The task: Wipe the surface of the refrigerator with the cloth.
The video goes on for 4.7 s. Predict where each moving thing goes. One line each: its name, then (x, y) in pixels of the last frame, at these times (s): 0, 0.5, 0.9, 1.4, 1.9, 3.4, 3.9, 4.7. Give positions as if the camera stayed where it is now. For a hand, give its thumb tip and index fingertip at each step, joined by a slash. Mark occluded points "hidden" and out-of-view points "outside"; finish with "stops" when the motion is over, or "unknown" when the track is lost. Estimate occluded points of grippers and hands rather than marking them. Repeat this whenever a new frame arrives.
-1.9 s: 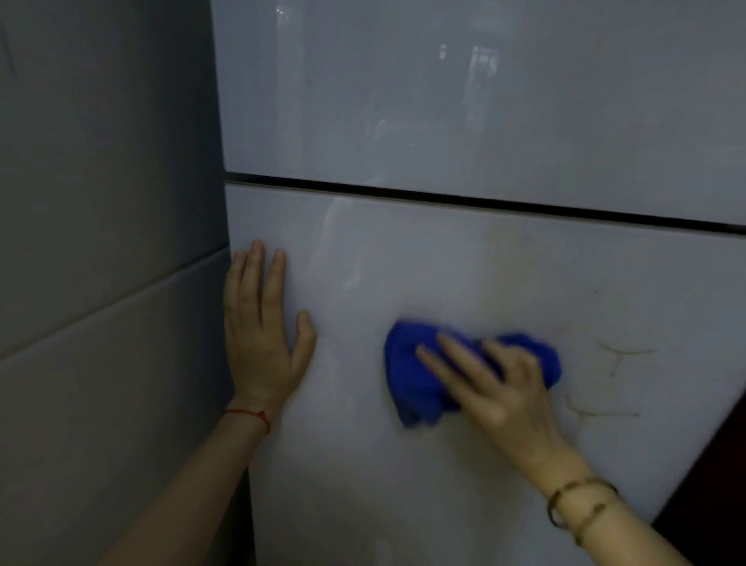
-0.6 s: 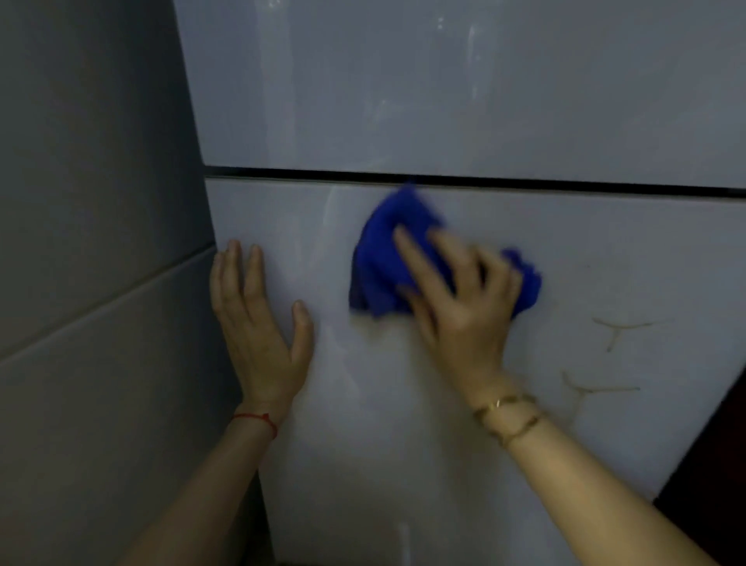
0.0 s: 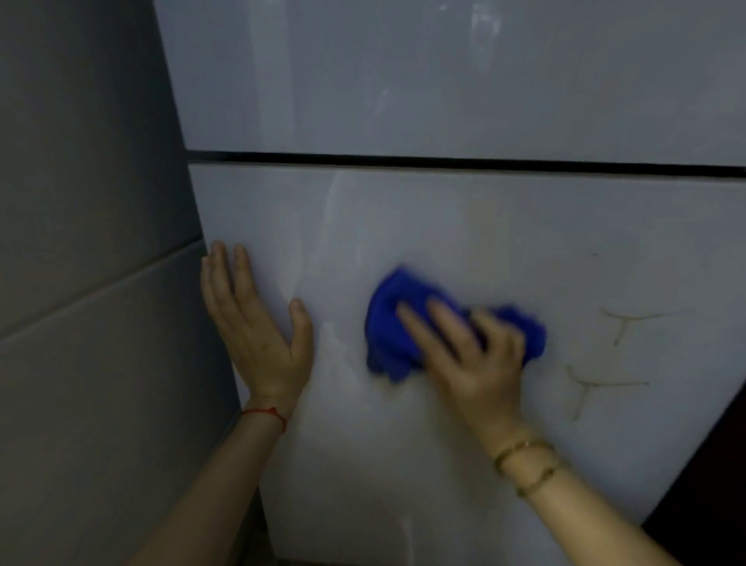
blue cloth: (437, 327) (476, 288) (587, 199) (631, 267) (648, 285) (524, 322) (479, 356) (509, 394)
left hand: (289, 292)/(232, 250) (341, 268)/(283, 219) (350, 272)/(295, 225) (349, 273)/(292, 226) (352, 273)/(295, 226) (350, 271)/(293, 223) (354, 272)/(293, 224) (349, 279)/(297, 226)
right hand: (437, 334)/(413, 311) (474, 306)/(471, 269) (585, 210)/(618, 160) (629, 275)/(678, 233) (646, 292)/(692, 255) (511, 335)/(526, 296) (474, 363)/(461, 334) (514, 393)/(490, 367)

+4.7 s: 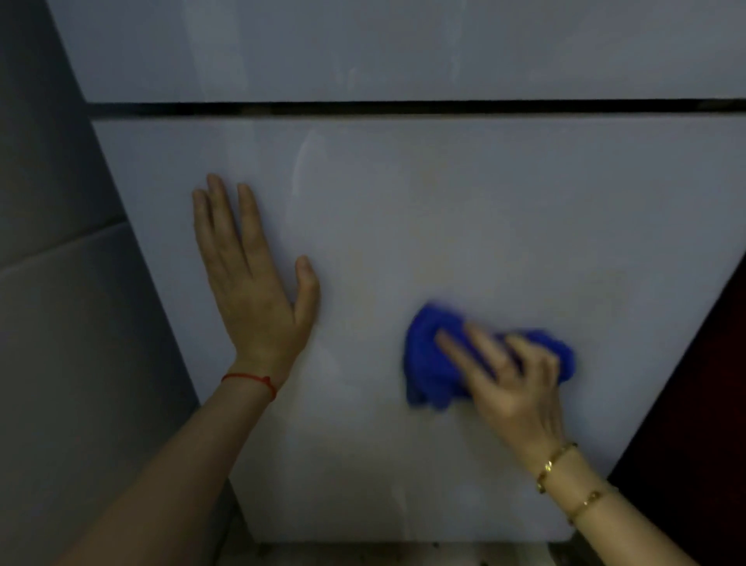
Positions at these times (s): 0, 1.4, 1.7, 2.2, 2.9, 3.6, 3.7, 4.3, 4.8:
blue cloth: (470, 356) (484, 377) (509, 217) (519, 203) (414, 402) (435, 299) (418, 275) (475, 328) (404, 230)
left hand: (295, 245)/(231, 189) (296, 247)/(230, 189) (296, 247)/(232, 189) (296, 246)/(232, 190) (248, 278)/(193, 229) (246, 280)/(192, 231) (246, 281)/(192, 231) (255, 281)/(195, 233) (256, 279)/(195, 229)
right hand: (476, 355)/(449, 329) (485, 388)/(467, 351) (504, 228)/(532, 176) (511, 217)/(535, 166) (422, 398)/(381, 385) (442, 301)/(428, 269) (413, 282)/(409, 241) (473, 336)/(448, 309) (402, 243)/(388, 198)

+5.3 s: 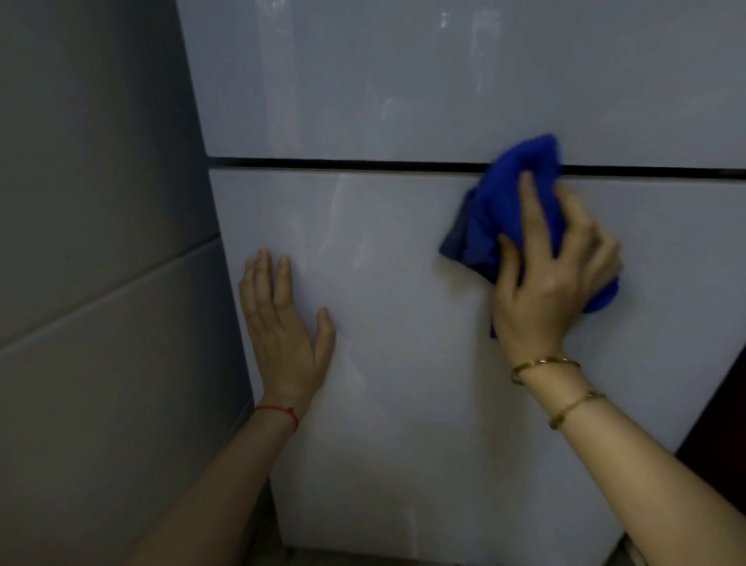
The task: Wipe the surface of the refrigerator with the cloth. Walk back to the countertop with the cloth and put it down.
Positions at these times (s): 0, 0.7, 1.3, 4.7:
blue cloth: (521, 222) (710, 475) hidden hidden
left hand: (317, 302)/(275, 259) (295, 345)/(306, 343) unknown
right hand: (515, 226)/(533, 181) (711, 399)/(660, 391) unknown

